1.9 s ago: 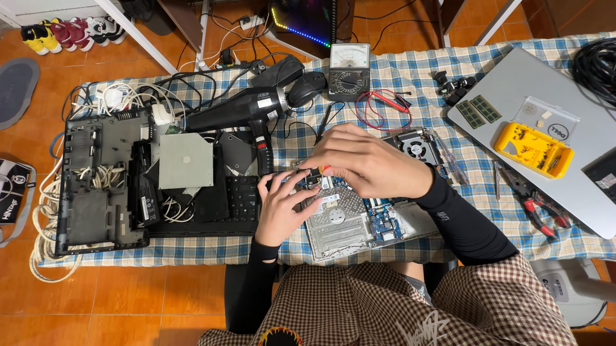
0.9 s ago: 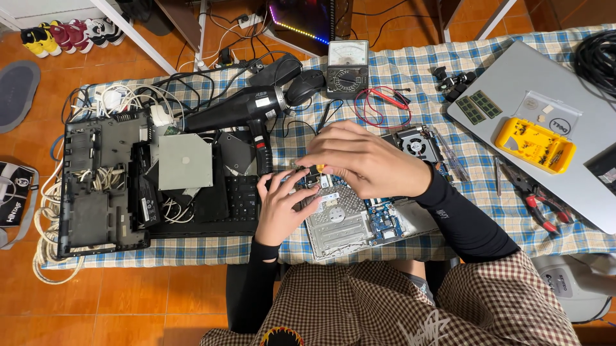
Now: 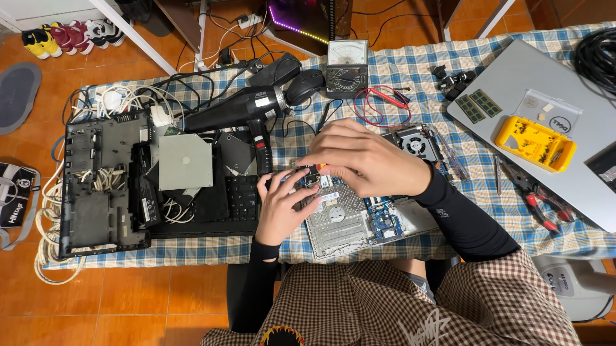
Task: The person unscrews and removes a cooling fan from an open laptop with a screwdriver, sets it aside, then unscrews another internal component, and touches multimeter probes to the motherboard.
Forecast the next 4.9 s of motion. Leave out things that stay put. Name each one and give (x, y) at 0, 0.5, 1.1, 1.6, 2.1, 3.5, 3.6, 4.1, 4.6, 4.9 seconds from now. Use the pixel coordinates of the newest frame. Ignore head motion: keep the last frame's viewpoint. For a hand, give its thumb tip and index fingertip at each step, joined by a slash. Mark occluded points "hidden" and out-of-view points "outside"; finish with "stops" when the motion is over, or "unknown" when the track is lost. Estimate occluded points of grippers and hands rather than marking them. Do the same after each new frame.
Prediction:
right hand: (327, 175)/(302, 164) (323, 177)/(302, 166) (321, 187)/(304, 171) (322, 184)/(301, 173) (320, 184)/(302, 169) (320, 188)/(303, 172) (321, 184)/(302, 171) (319, 187)/(300, 173) (322, 187)/(301, 174) (323, 175)/(297, 163)

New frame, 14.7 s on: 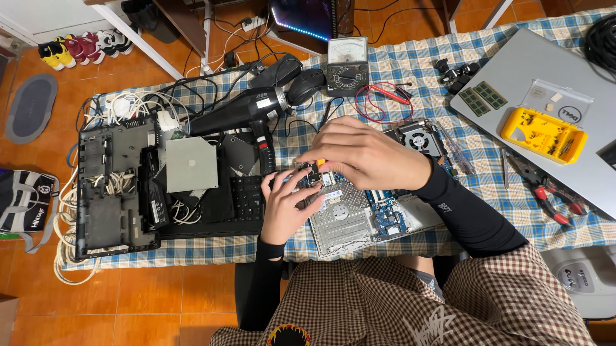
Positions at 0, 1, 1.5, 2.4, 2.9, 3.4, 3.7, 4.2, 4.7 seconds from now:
right hand: (327, 171)/(301, 158) (322, 180)/(302, 164) (319, 184)/(302, 168) (323, 173)/(299, 158) (321, 179)/(301, 161) (324, 175)/(301, 159) (321, 182)/(302, 163) (323, 177)/(300, 163) (322, 174)/(299, 161)

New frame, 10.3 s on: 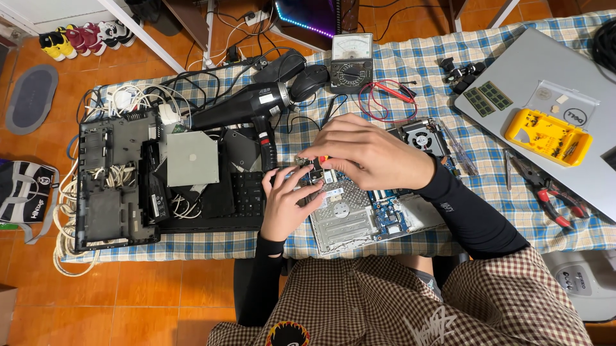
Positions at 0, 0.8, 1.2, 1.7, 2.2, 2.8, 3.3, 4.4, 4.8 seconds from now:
red and yellow screwdriver: (322, 159) (316, 161) (318, 159) (319, 158) (350, 129) (448, 84) (581, 54) (615, 86) (612, 94)
left hand: (325, 198)/(320, 185) (326, 198)/(322, 187) (326, 199)/(321, 188) (325, 201)/(321, 190) (327, 200)/(322, 189) (336, 213)/(321, 179) (385, 243)/(374, 203) (346, 165)/(340, 133) (340, 164)/(336, 148)
right hand: (325, 171)/(304, 154) (317, 171)/(299, 158) (317, 167)/(299, 154) (319, 167)/(301, 153) (357, 130)/(345, 110) (451, 78)/(458, 50) (602, 53)/outside outside outside

